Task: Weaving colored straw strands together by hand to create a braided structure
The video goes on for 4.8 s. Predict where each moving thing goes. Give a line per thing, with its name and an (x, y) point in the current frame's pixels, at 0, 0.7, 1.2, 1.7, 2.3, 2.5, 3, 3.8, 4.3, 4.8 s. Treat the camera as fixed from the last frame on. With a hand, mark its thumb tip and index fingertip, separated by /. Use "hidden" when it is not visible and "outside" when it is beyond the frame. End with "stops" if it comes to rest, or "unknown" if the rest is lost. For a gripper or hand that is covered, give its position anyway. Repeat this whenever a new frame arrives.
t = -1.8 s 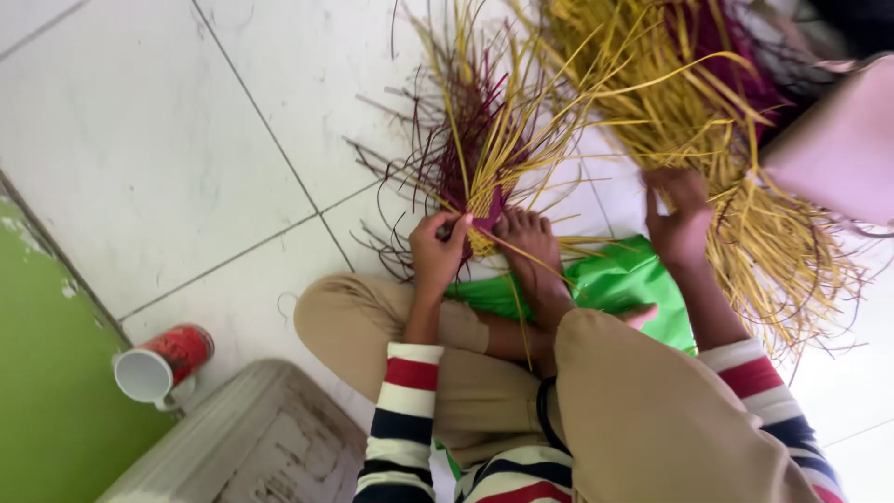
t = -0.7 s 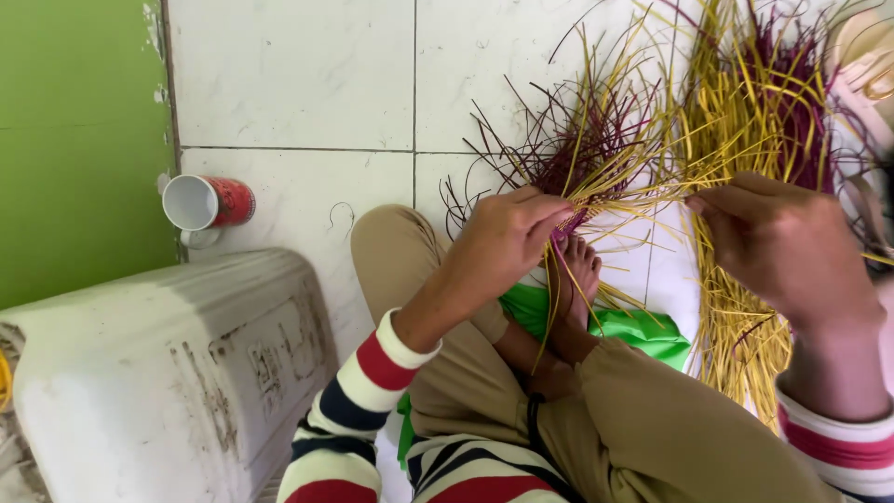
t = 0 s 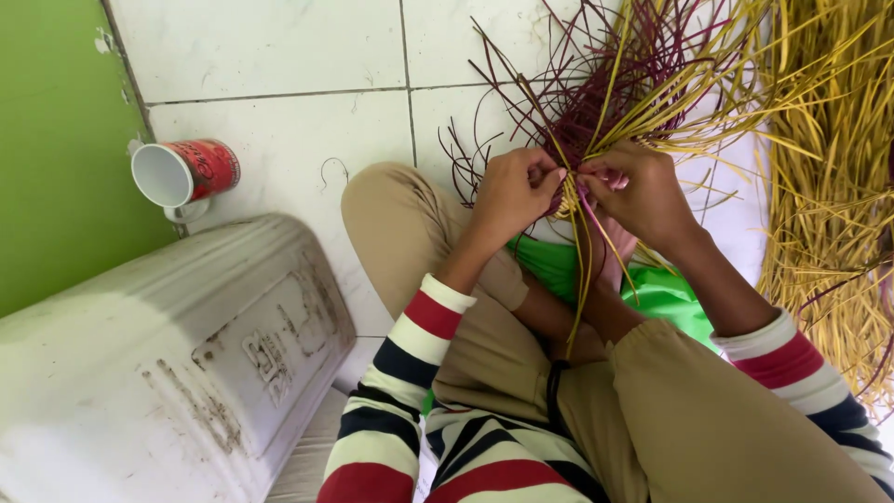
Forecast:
left hand: (561, 175)/(557, 175) (574, 172)/(570, 166) stops
right hand: (585, 181)/(582, 168) (582, 163)/(577, 159) (577, 189)/(567, 184) (575, 187)/(583, 187) (595, 153)/(603, 153) (634, 146)/(655, 156) (578, 194)/(588, 188) (588, 195)/(593, 185) (593, 189)/(577, 175) (670, 91)/(602, 117)

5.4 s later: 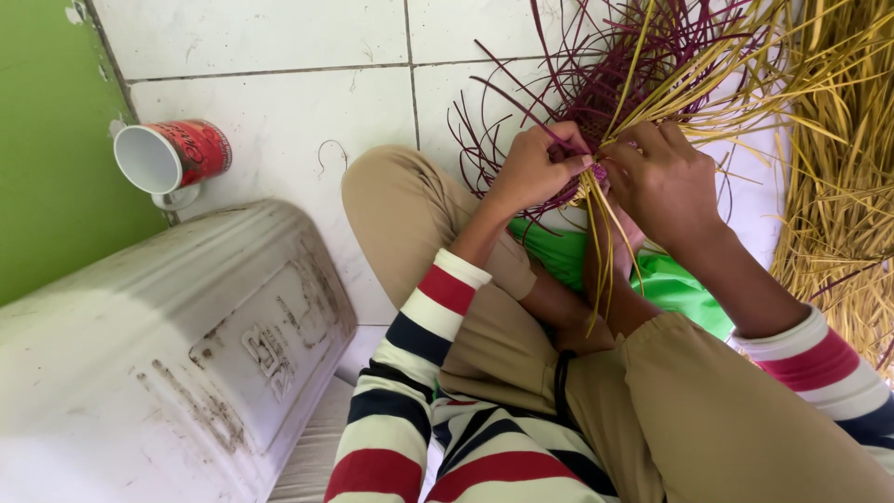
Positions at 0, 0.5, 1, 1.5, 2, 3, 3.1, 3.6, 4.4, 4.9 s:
right hand: (607, 157)/(611, 158) (607, 166)/(618, 164) (594, 181)/(599, 181) (598, 186)/(599, 184) (610, 195)/(612, 182) (607, 186)/(608, 181) (600, 185)/(608, 174) (620, 173)/(612, 176) (588, 187)/(592, 183) (585, 192)/(591, 186)

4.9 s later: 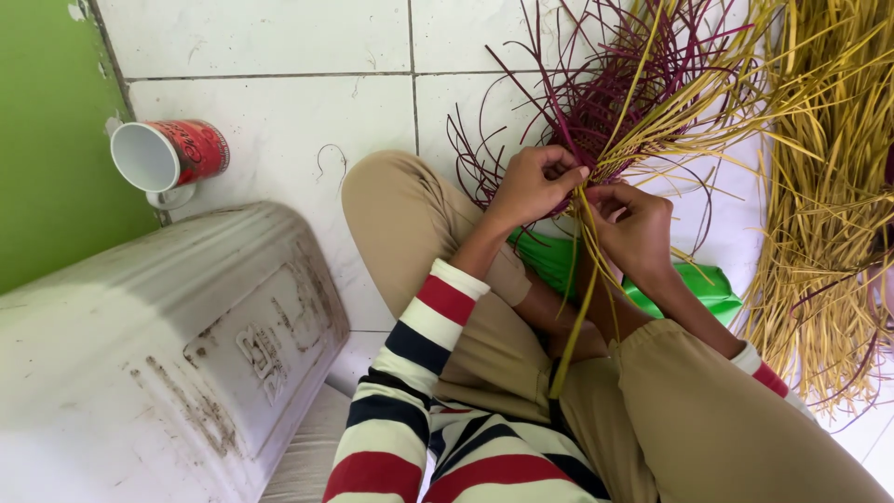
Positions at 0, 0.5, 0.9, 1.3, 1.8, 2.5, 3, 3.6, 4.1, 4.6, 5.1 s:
purple and yellow straw weaving: (602, 129) (603, 130) (603, 133) (604, 131) (607, 131) (610, 138) (607, 135) (606, 149) stops
left hand: (585, 171)/(580, 172) (585, 170)/(582, 170) (585, 170)/(583, 170) (587, 171)/(585, 173) (589, 171)/(586, 172) (594, 185)/(590, 180) (598, 184)/(593, 182) (598, 188)/(589, 177) (607, 181)/(594, 177) (585, 182)/(582, 182) (597, 192)/(580, 178)
right hand: (579, 201)/(586, 195) (592, 201)/(596, 191) (589, 197)/(591, 196) (577, 202)/(585, 196) (590, 200)/(592, 189) (611, 175)/(616, 185) (622, 152)/(613, 150) (600, 184)/(597, 177) (607, 172)/(596, 179) (602, 177)/(592, 175) (604, 177)/(593, 172)

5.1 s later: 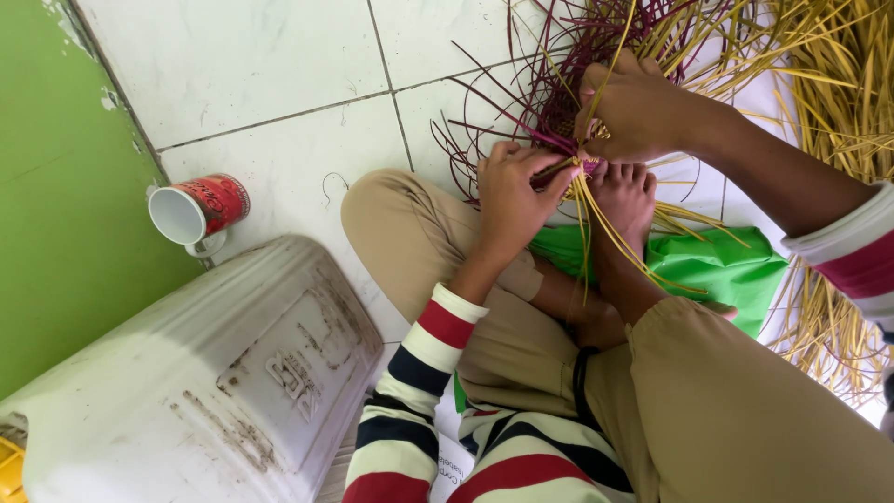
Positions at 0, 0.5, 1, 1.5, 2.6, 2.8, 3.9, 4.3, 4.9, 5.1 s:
purple and yellow straw weaving: (585, 124) (580, 121) (579, 122) (579, 120) (580, 118) (578, 120) (584, 118) (591, 102) (587, 112) (584, 113)
left hand: (579, 170)/(562, 159) (568, 166)/(565, 149) (564, 163)/(566, 151) (566, 161)/(570, 153) (558, 146)/(551, 140) (575, 158)/(560, 145) (566, 147)/(561, 145) (580, 132)/(583, 134) (575, 163)/(572, 151) (568, 158)/(567, 150)
right hand: (589, 152)/(580, 149) (587, 137)/(576, 131) (596, 169)/(592, 150) (593, 148)/(592, 139) (583, 132)/(584, 130) (584, 140)/(574, 132) (589, 175)/(590, 167) (595, 144)/(583, 138) (576, 145)/(578, 131) (581, 148)/(590, 142)

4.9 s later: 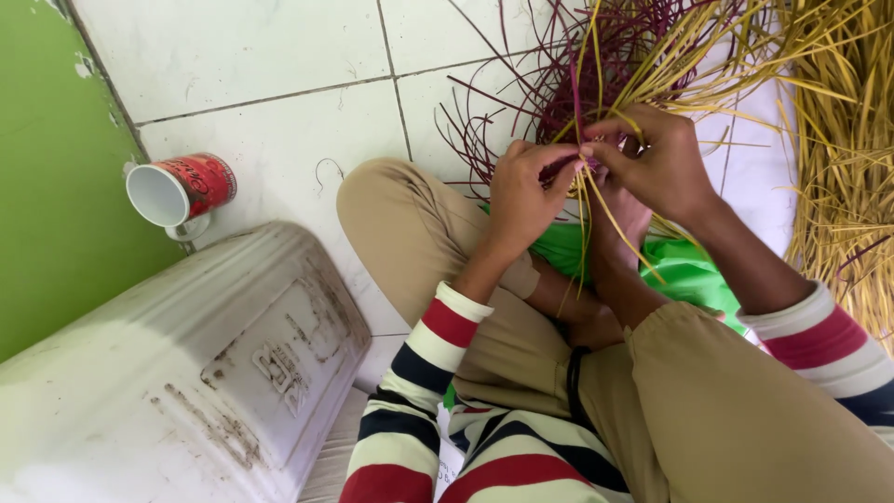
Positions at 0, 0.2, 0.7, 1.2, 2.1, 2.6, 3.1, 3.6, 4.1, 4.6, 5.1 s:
left hand: (583, 163)/(580, 150) (576, 157)/(575, 149) (582, 154)/(574, 147) (555, 142)/(544, 138) (578, 154)/(570, 162) (575, 147)/(574, 144) (586, 156)/(576, 149) (580, 145)/(573, 148) (583, 141)/(567, 145) (578, 145)/(569, 147) (581, 155)/(576, 157)
right hand: (586, 145)/(589, 130) (591, 148)/(600, 142) (582, 177)/(584, 170) (606, 179)/(611, 157) (608, 148)/(606, 145) (591, 171)/(598, 167) (596, 129)/(588, 128) (575, 183)/(580, 179) (576, 164)/(575, 163) (604, 182)/(595, 176) (581, 134)/(600, 134)

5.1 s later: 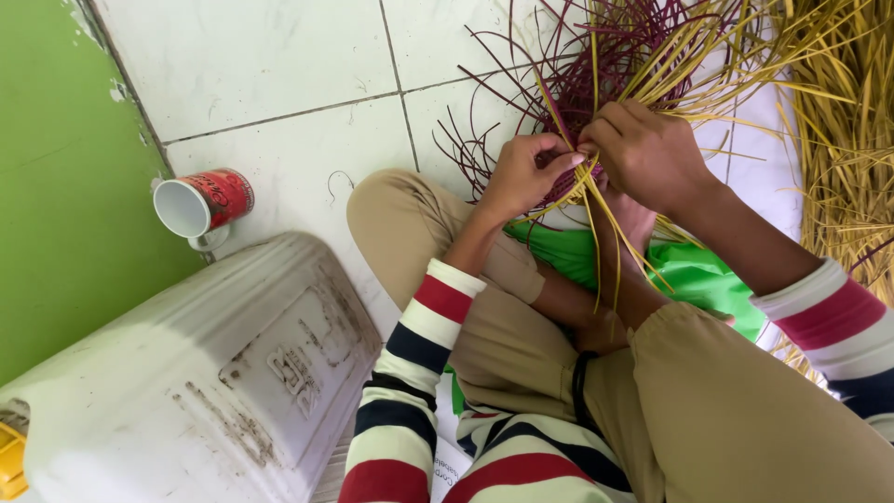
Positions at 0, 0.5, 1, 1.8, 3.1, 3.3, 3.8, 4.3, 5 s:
left hand: (580, 158)/(576, 160) (579, 164)/(567, 166) (584, 166)/(577, 158) (580, 134)/(569, 147) (573, 167)/(574, 169) stops
right hand: (579, 138)/(598, 138) (578, 144)/(580, 122) (586, 162)/(581, 149) (595, 155)/(604, 134) (581, 139)/(580, 110) (577, 149)/(576, 139) (594, 180)/(599, 176) (590, 180)/(592, 184) (580, 145)/(585, 143)

